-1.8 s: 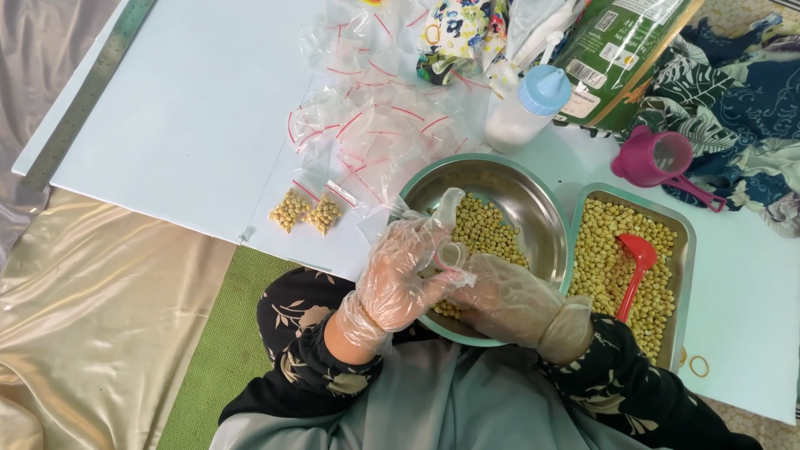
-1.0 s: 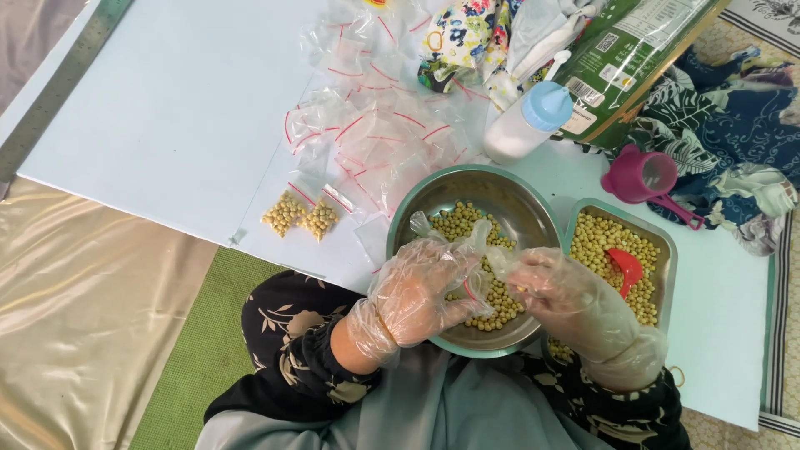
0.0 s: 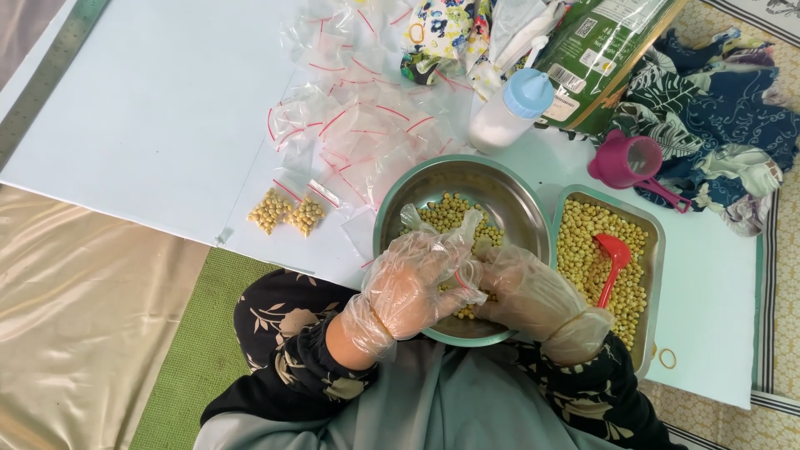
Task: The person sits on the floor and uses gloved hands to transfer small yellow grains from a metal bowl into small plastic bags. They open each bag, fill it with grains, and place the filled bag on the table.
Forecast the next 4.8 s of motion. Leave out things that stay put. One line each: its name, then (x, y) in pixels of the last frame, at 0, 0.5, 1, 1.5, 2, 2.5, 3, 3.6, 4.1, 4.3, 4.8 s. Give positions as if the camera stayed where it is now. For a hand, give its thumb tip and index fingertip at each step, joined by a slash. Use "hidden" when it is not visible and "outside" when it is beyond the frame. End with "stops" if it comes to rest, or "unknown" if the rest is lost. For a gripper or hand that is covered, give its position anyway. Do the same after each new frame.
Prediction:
right hand: (465, 313)/(462, 276) (460, 295)/(461, 269) (488, 292)/(483, 276) (507, 264)/(486, 242) (432, 289)/(444, 251) (478, 287)/(464, 267) (496, 270)/(472, 264) (489, 292)/(479, 262) (464, 289)/(462, 268) (502, 275)/(487, 270) (480, 278)/(474, 266)

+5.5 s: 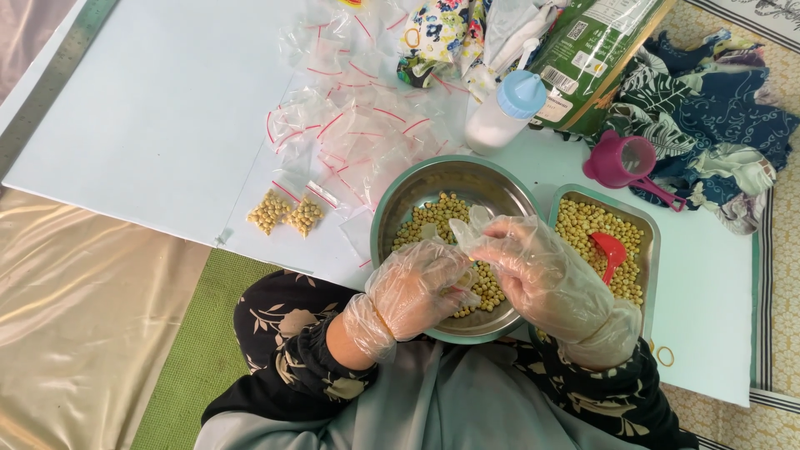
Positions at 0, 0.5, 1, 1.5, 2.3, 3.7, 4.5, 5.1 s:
small clear zip bag with red seal: (465, 279) (461, 278) (456, 286) (444, 264) (417, 262) (450, 270) (447, 282) (442, 268)
left hand: (462, 291)/(472, 262) (466, 292)/(461, 277) (467, 306)/(469, 269) (451, 279)/(458, 252) (420, 263)/(429, 233) (443, 282)/(457, 248) (460, 303)/(466, 269) (458, 280)/(449, 252)
right hand: (495, 260)/(467, 248) (484, 288)/(462, 284) (480, 301)/(463, 288) (492, 271)/(479, 268) (407, 300)/(398, 280) (486, 279)/(479, 260) (481, 287)/(464, 281) (472, 302)/(452, 271)

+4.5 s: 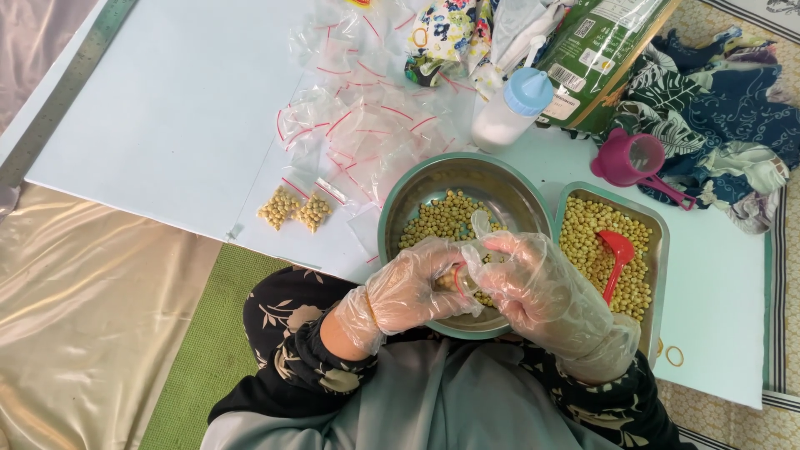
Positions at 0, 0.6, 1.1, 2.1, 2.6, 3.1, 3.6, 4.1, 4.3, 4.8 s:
small clear zip bag with red seal: (455, 279) (450, 265) (454, 270) (463, 277) (457, 269) (462, 271) (467, 276) (468, 277) (469, 276) (469, 271)
left hand: (468, 300)/(475, 266) (466, 277)/(458, 249) (471, 277)/(468, 254) (466, 293)/(471, 258) (473, 291)/(463, 261) (475, 289)/(463, 260) (482, 297)/(470, 264) (482, 295)/(477, 261) (478, 293)/(472, 259) (474, 309)/(476, 251)
right hand: (488, 284)/(471, 278) (481, 300)/(461, 269) (454, 294)/(458, 273) (500, 281)/(494, 262) (454, 310)/(468, 275) (488, 295)/(474, 291) (516, 286)/(505, 273) (486, 284)/(479, 266) (501, 278)/(483, 262) (494, 290)/(494, 273)

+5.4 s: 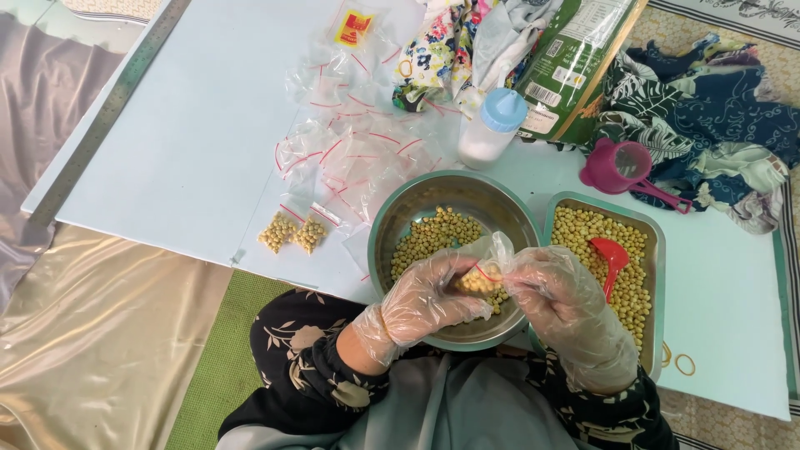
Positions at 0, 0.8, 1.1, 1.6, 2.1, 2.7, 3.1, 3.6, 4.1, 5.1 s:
small clear zip bag with red seal: (481, 278) (467, 270) (460, 266) (455, 262) (455, 264) (453, 267) stops
left hand: (484, 309)/(482, 271) (473, 281)/(473, 266) (471, 270)/(465, 259) (460, 261)/(457, 260) (457, 267)/(454, 265) (462, 267)/(459, 267) (473, 282)/(468, 270) (464, 285)/(464, 268) (465, 284)/(463, 268) (463, 275)/(454, 267)
right hand: (510, 286)/(510, 276) (532, 279)/(542, 264) (536, 279)/(544, 264) (533, 280)/(540, 265) (523, 280)/(529, 267) (508, 282)/(512, 270) (502, 282)/(509, 265) (494, 282)/(492, 261) (495, 280)/(494, 260) (497, 281)/(498, 261)

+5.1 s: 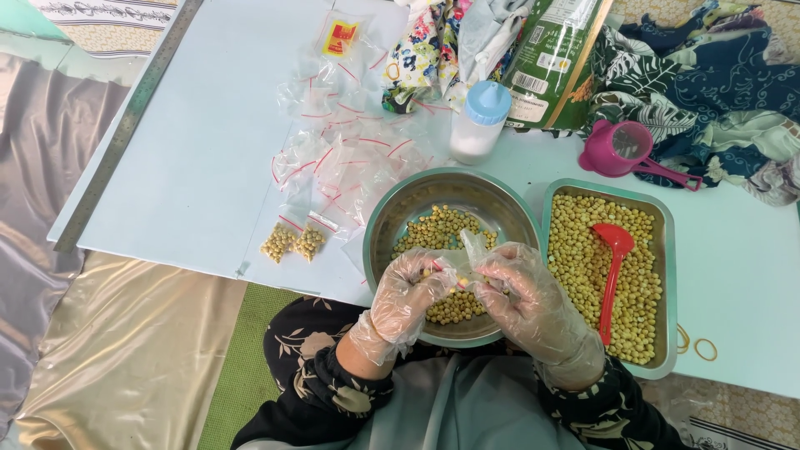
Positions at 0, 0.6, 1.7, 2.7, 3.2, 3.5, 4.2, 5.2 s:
small clear zip bag with red seal: (444, 275) (444, 278) (465, 296) (471, 279) (467, 296) (465, 300) stops
left hand: (453, 280)/(445, 272) (464, 291)/(454, 275) (461, 289)/(462, 297) (447, 278)/(455, 254) (462, 286)/(461, 271) (462, 290)/(459, 280) (456, 293)/(451, 287) (459, 296)/(452, 287)
right hand: (479, 284)/(478, 264) (473, 290)/(472, 270) (473, 295)/(477, 294) (489, 276)/(495, 268) (483, 284)/(486, 273) (478, 290)/(484, 274) (478, 290)/(485, 282) (481, 298)/(489, 288)

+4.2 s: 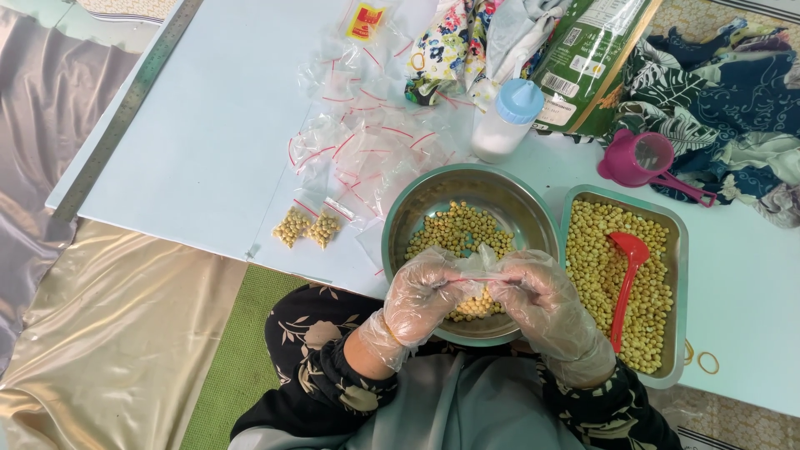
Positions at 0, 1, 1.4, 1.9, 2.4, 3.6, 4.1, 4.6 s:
small clear zip bag with red seal: (475, 296) (475, 299) (471, 299) (473, 300) (469, 308) (474, 317) (445, 341) (347, 323)
left hand: (466, 285)/(461, 280) (470, 289)/(462, 280) (465, 284)/(458, 279) (458, 285)/(457, 278) (454, 306)/(454, 294) (459, 326)/(450, 318) (429, 348)/(423, 342) (342, 334)/(335, 317)
right hand: (489, 284)/(496, 277) (490, 292)/(499, 284) (490, 291)/(494, 280) (491, 293)/(494, 285) (488, 308)/(490, 297) (489, 320)/(490, 305) (467, 343)/(463, 333) (366, 323)/(350, 309)

